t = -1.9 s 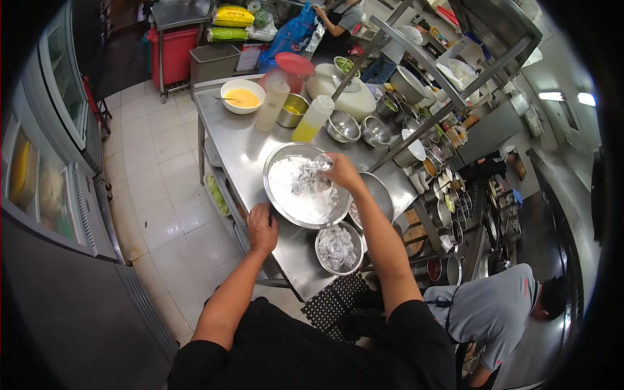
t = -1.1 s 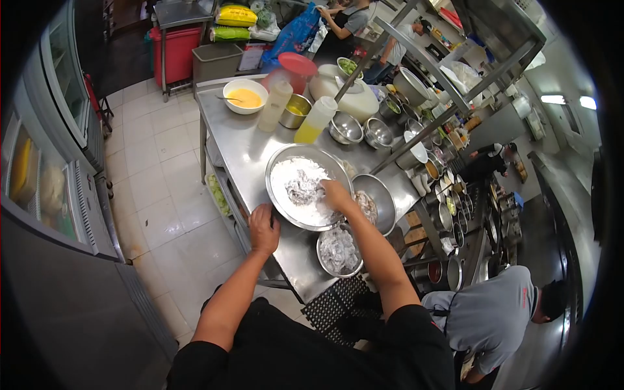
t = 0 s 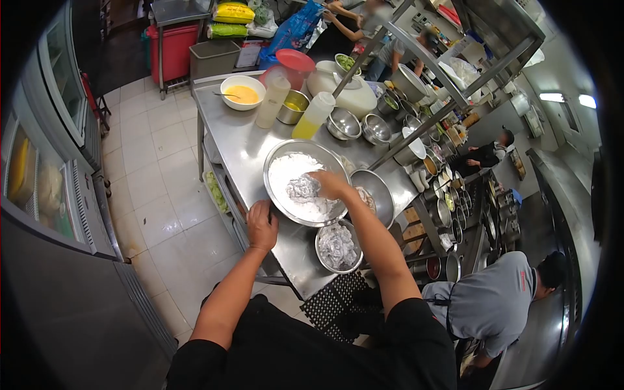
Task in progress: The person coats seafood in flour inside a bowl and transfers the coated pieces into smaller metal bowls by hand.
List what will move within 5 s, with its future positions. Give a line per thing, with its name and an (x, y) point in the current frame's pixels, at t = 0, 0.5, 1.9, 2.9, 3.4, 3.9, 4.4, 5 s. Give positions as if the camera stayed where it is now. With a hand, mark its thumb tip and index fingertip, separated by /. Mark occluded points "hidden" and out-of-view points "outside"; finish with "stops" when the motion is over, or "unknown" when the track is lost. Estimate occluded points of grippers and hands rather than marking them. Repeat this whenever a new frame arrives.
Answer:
handful of floured squid pieces: (303, 188) (308, 186) (324, 177) (335, 237) (337, 244) stops
floured squid strip: hidden hidden hidden hidden (320, 184) (333, 176) (367, 229) (346, 218)
right hand: (321, 192)/(309, 174) (313, 188)/(306, 172) (331, 184)/(331, 165) (326, 251)/(336, 227) (322, 188)/(320, 181) (336, 179)/(339, 174) (371, 228)/(371, 223) (344, 221)/(351, 214)

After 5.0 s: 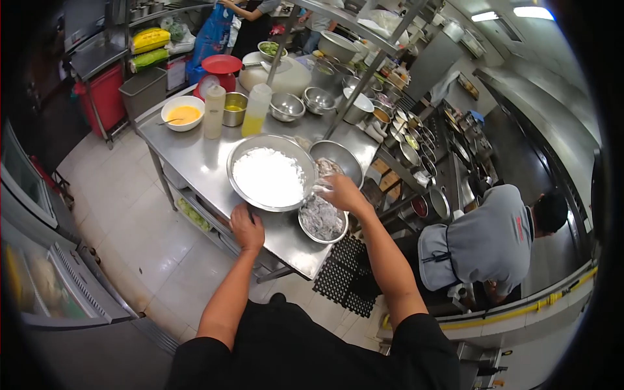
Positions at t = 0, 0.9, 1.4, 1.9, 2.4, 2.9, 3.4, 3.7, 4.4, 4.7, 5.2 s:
small steel bowl: (287, 106) (287, 106) (287, 106) (287, 106) (287, 106) (271, 107) (296, 103) (311, 98) (254, 145) (212, 246) (227, 267)
handful of squid pieces: hidden hidden hidden hidden hidden hidden hidden (326, 171) (343, 155) (339, 160) (366, 125)
left hand: (254, 216)/(245, 204) (254, 214)/(244, 205) (287, 236)/(281, 231) (316, 229)/(313, 237) (307, 121)/(299, 115) (262, 111)/(252, 107) (288, 96)/(285, 101) (304, 94)/(303, 101) (230, 172)/(229, 172) (204, 277)/(201, 273) (223, 293)/(222, 295)
right hand: (317, 194)/(321, 186) (273, 175)/(271, 171) (336, 168)/(334, 161) (335, 181)/(327, 160) (339, 171)/(333, 168) (330, 177)/(324, 154) (326, 175)/(319, 169) (329, 169)/(323, 166) (349, 151)/(344, 147) (347, 153)/(342, 150) (368, 112)/(360, 110)

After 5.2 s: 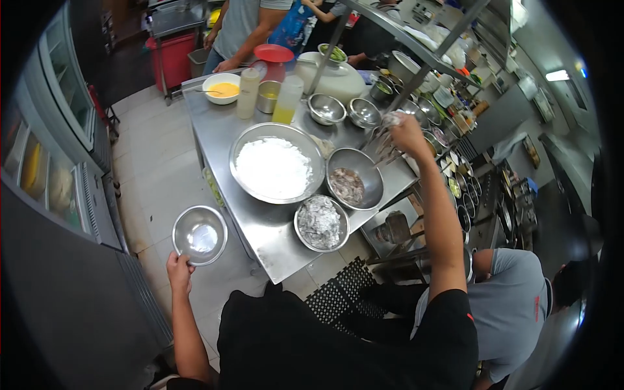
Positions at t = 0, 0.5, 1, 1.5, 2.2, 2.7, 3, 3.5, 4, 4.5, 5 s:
small steel bowl: (200, 235) (199, 247) (194, 264) (198, 262) (201, 260) (199, 262) (202, 264) (195, 268) (198, 267) (190, 268) (159, 271)
handful of squid pieces: (386, 139) (283, 156) (273, 168) (275, 171) (272, 154) (281, 176) (278, 173) (277, 154) (281, 155) (287, 170) (277, 156)
left hand: (186, 255)/(184, 256) (186, 266)/(185, 266) (184, 283)/(183, 284) (188, 282)/(186, 280) (190, 279)/(189, 278) (189, 281)/(187, 281) (191, 282)/(189, 282) (186, 287)/(184, 287) (188, 285)/(186, 286) (182, 287)/(180, 287) (157, 292)/(154, 290)
right hand: (391, 125)/(383, 122) (287, 148)/(281, 143) (278, 155)/(274, 143) (278, 156)/(282, 147) (276, 169)/(272, 149) (292, 189)/(289, 165) (285, 170)/(278, 157) (278, 159)/(272, 144) (276, 149)/(278, 137) (292, 169)/(287, 158) (277, 156)/(272, 140)

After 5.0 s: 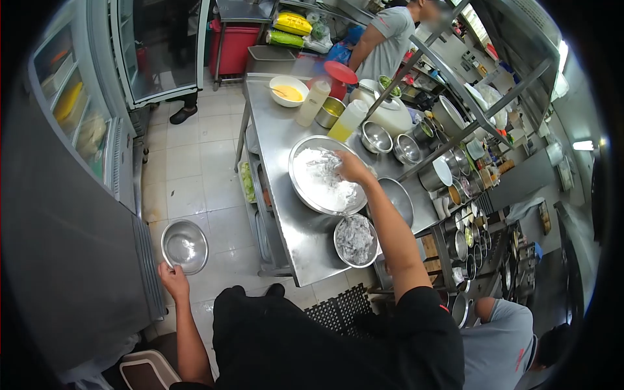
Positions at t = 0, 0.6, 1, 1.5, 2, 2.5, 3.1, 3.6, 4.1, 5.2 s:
small steel bowl: (184, 247) (198, 258) (202, 258) (260, 240) (309, 241) stops
handful of squid pieces: (331, 170) (332, 177) (327, 171) (337, 172) (367, 169) (301, 238) stops
small floured squid piece: hidden hidden hidden hidden hidden hidden (332, 174) (340, 167) (315, 238) hidden
left hand: (176, 266)/(172, 264) (187, 275)/(185, 276) (191, 274)/(188, 274) (235, 253)/(232, 250) (289, 246)/(284, 248) (288, 249)/(286, 250) (291, 253)/(287, 255) stops
right hand: (333, 169)/(331, 154) (340, 179)/(334, 169) (329, 175)/(325, 161) (340, 177)/(337, 163) (364, 178)/(363, 163) (317, 238)/(309, 222) (336, 180)/(329, 172) (340, 172)/(338, 167) (320, 241)/(313, 229) (386, 218)/(383, 209)

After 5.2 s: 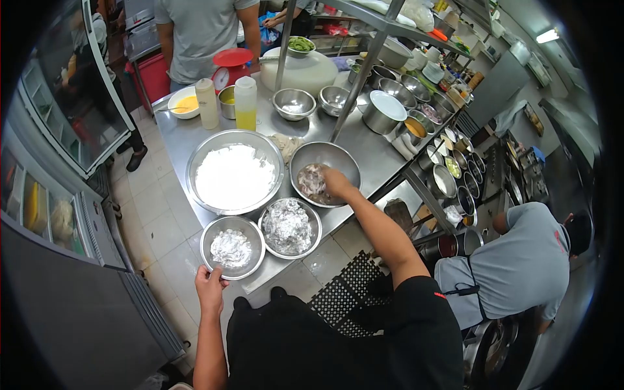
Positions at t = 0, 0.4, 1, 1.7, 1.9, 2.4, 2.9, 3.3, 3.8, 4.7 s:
bunch of raw squid tentacles: (315, 181) (309, 183) (295, 178) (316, 163) (318, 156) (326, 138) (261, 106) (222, 177) (228, 177) (228, 177)
right hand: (328, 186)/(323, 177) (312, 189)/(306, 178) (296, 181)/(292, 173) (318, 153)/(319, 147) (323, 146)/(321, 142) (329, 126)/(327, 122) (263, 92)/(255, 86) (220, 168)/(211, 158) (225, 157)/(213, 145) (234, 153)/(229, 145)

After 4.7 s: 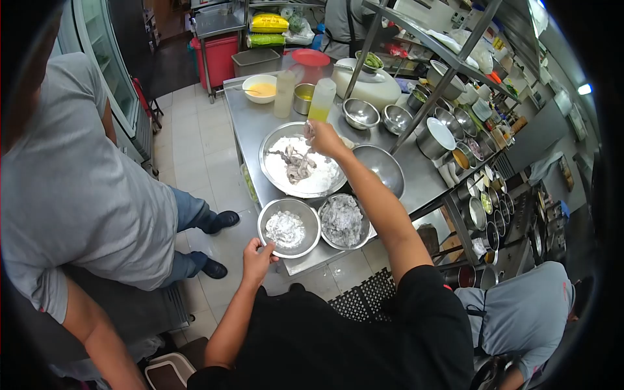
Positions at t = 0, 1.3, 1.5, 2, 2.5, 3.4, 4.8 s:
few raw squid strips: hidden hidden hidden (354, 180) (377, 169) (338, 140) (302, 155)
right hand: (313, 143)/(309, 134) (377, 184)/(379, 178) (370, 193)/(367, 183) (360, 186)/(356, 179) (381, 169)/(380, 165) (346, 136)/(339, 130) (367, 190)/(368, 186)

